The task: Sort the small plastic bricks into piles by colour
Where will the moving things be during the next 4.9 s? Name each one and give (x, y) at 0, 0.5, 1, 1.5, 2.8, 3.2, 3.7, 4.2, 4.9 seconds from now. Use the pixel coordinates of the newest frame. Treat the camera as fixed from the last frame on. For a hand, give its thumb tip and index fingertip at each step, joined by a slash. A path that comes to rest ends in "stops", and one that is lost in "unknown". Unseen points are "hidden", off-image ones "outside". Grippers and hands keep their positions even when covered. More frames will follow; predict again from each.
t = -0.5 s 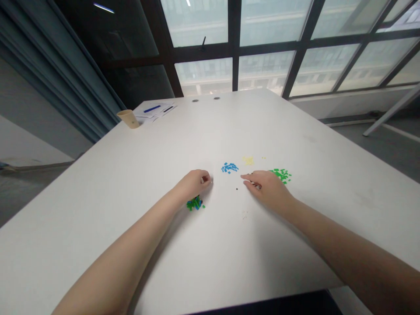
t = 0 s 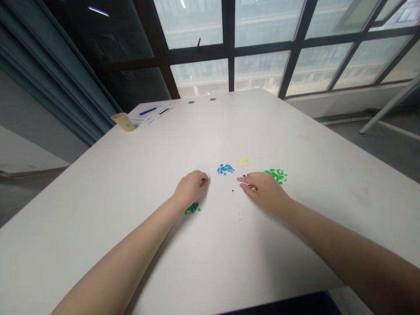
small pale yellow brick: hidden (232, 191) (236, 193) (238, 193) (245, 157) hidden hidden hidden hidden
left hand: (207, 182)/(209, 183) (230, 192)/(233, 190) (231, 192)/(232, 186) (224, 186)/(223, 183) (219, 186)/(221, 184) (188, 184)/(192, 184) (188, 190)/(193, 191) (189, 192)/(194, 194) (215, 203)/(222, 204)
right hand: (243, 184)/(237, 183) (236, 194)/(231, 197) (235, 196)/(234, 198) (238, 196)/(237, 195) (246, 155)/(244, 157) (245, 179)/(242, 182) (241, 207)/(237, 211) (244, 206)/(239, 210) (241, 206)/(234, 204)

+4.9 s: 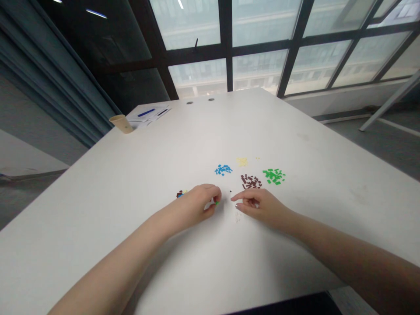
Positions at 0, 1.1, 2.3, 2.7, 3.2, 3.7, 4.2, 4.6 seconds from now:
small green brick: (217, 204) (241, 194) (283, 175) (284, 177) (284, 177) hidden hidden hidden
small blue brick: hidden hidden hidden hidden hidden (230, 196) (234, 201) (243, 194)
left hand: (212, 205)/(219, 205) (228, 204)/(230, 198) (188, 194)/(189, 198) (192, 193)/(190, 199) (196, 190)/(197, 194) (232, 197)/(230, 197) (232, 203)/(232, 205) (196, 195)/(199, 194)
right hand: (238, 207)/(231, 205) (242, 198)/(241, 199) (284, 176)/(286, 178) (287, 179)/(292, 181) (282, 173)/(287, 175) (241, 200)/(237, 195) (239, 202)/(234, 204) (244, 195)/(240, 195)

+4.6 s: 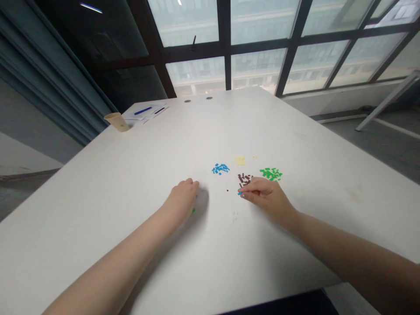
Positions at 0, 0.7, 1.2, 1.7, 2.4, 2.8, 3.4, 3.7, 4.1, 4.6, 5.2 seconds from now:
small blue brick: (240, 193) (227, 172) hidden hidden hidden hidden hidden hidden hidden hidden hidden
small pale yellow brick: hidden hidden hidden hidden (230, 198) (232, 200) (251, 173) (250, 159) (241, 156) hidden hidden
left hand: (193, 194)/(196, 193) (176, 194)/(182, 195) (180, 194)/(184, 195) (183, 190)/(187, 193) (226, 201)/(228, 197) (227, 203)/(228, 199) (184, 189)/(184, 188) (185, 191)/(186, 192) (187, 188)/(188, 191) (206, 183)/(206, 184) (225, 197)/(224, 195)
right hand: (240, 194)/(237, 195) (229, 172)/(228, 174) (226, 172)/(227, 175) (239, 184)/(234, 184) (236, 201)/(232, 197) (237, 200)/(234, 200) (253, 176)/(252, 175) (252, 158)/(251, 159) (242, 155)/(242, 156) (237, 162)/(235, 166) (231, 194)/(228, 195)

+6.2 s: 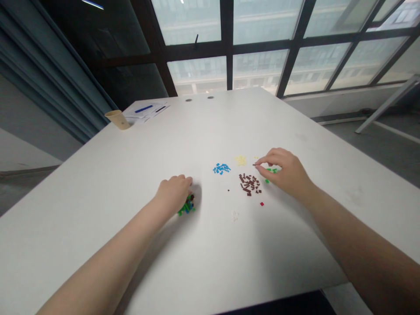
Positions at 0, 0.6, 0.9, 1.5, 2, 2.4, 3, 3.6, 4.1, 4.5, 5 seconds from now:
small brown brick: (255, 164) (257, 182) (257, 181) hidden hidden hidden hidden hidden hidden hidden hidden
wide blue brick: hidden hidden hidden hidden hidden (231, 195) (236, 193) (221, 162) hidden hidden hidden
small brown brick: hidden hidden hidden hidden hidden hidden hidden hidden hidden (177, 195) (205, 180)
left hand: (190, 190)/(192, 188) (185, 191)/(187, 196) (185, 194)/(188, 198) (187, 193)/(190, 199) (204, 188)/(207, 189) (233, 200)/(228, 196) (236, 208)/(233, 206) (180, 193)/(182, 191) (172, 202)/(180, 199) (173, 199)/(178, 198) (203, 184)/(206, 182)
right hand: (256, 169)/(254, 171) (262, 181)/(259, 185) (262, 178)/(258, 182) (252, 178)/(251, 183) (245, 182)/(245, 186) (235, 200)/(233, 193) (239, 196)/(238, 193) (222, 161)/(223, 160) (226, 157)/(226, 159) (244, 180)/(245, 189) (244, 182)/(239, 181)

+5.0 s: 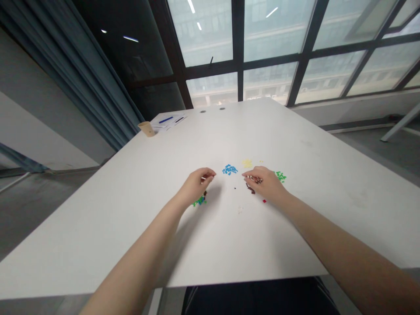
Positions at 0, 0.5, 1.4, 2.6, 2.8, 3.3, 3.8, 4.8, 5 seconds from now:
small brown brick: (214, 176) (236, 185) (250, 174) hidden hidden hidden hidden hidden hidden
oblong brown brick: hidden hidden hidden (235, 189) (236, 192) (235, 190) (253, 171) hidden hidden
left hand: (212, 178)/(215, 178) (233, 187)/(234, 186) (189, 195)/(195, 192) (236, 192)/(234, 187) (239, 196)/(234, 191) (236, 192)/(233, 191) (199, 178)/(202, 178) (181, 199)/(187, 197) (184, 199)/(191, 196)
right hand: (246, 179)/(242, 178) (238, 188)/(235, 184) (253, 176)/(252, 176) (243, 189)/(240, 181) (240, 196)/(237, 187) (240, 193)/(234, 191) (255, 175)/(250, 171) (260, 169)/(258, 168) (260, 166)/(257, 165)

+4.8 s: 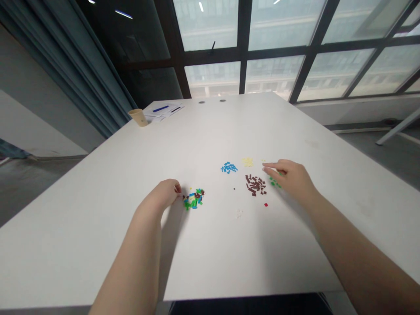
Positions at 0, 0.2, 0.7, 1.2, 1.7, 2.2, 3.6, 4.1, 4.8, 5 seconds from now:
small brown brick: (183, 197) (183, 195) (203, 193) (239, 191) (240, 193) (246, 192) hidden hidden hidden hidden
small brown brick: hidden hidden hidden hidden hidden hidden hidden (196, 186) (238, 196) (238, 198)
left hand: (174, 199)/(181, 197) (178, 198)/(185, 196) (180, 194)/(185, 193) (235, 193)/(229, 189) (234, 198)/(236, 199) (237, 198)/(238, 192) (184, 197)/(190, 197) (194, 191)/(198, 191) (239, 197)/(236, 196) (240, 198)/(236, 198)
right hand: (265, 170)/(262, 168) (266, 167)/(262, 166) (261, 173)/(257, 171) (245, 193)/(241, 188) (241, 196)/(236, 196) (242, 195)/(240, 197) (267, 171)/(263, 173) (263, 175)/(260, 176) (243, 195)/(241, 193) (242, 197)/(238, 196)

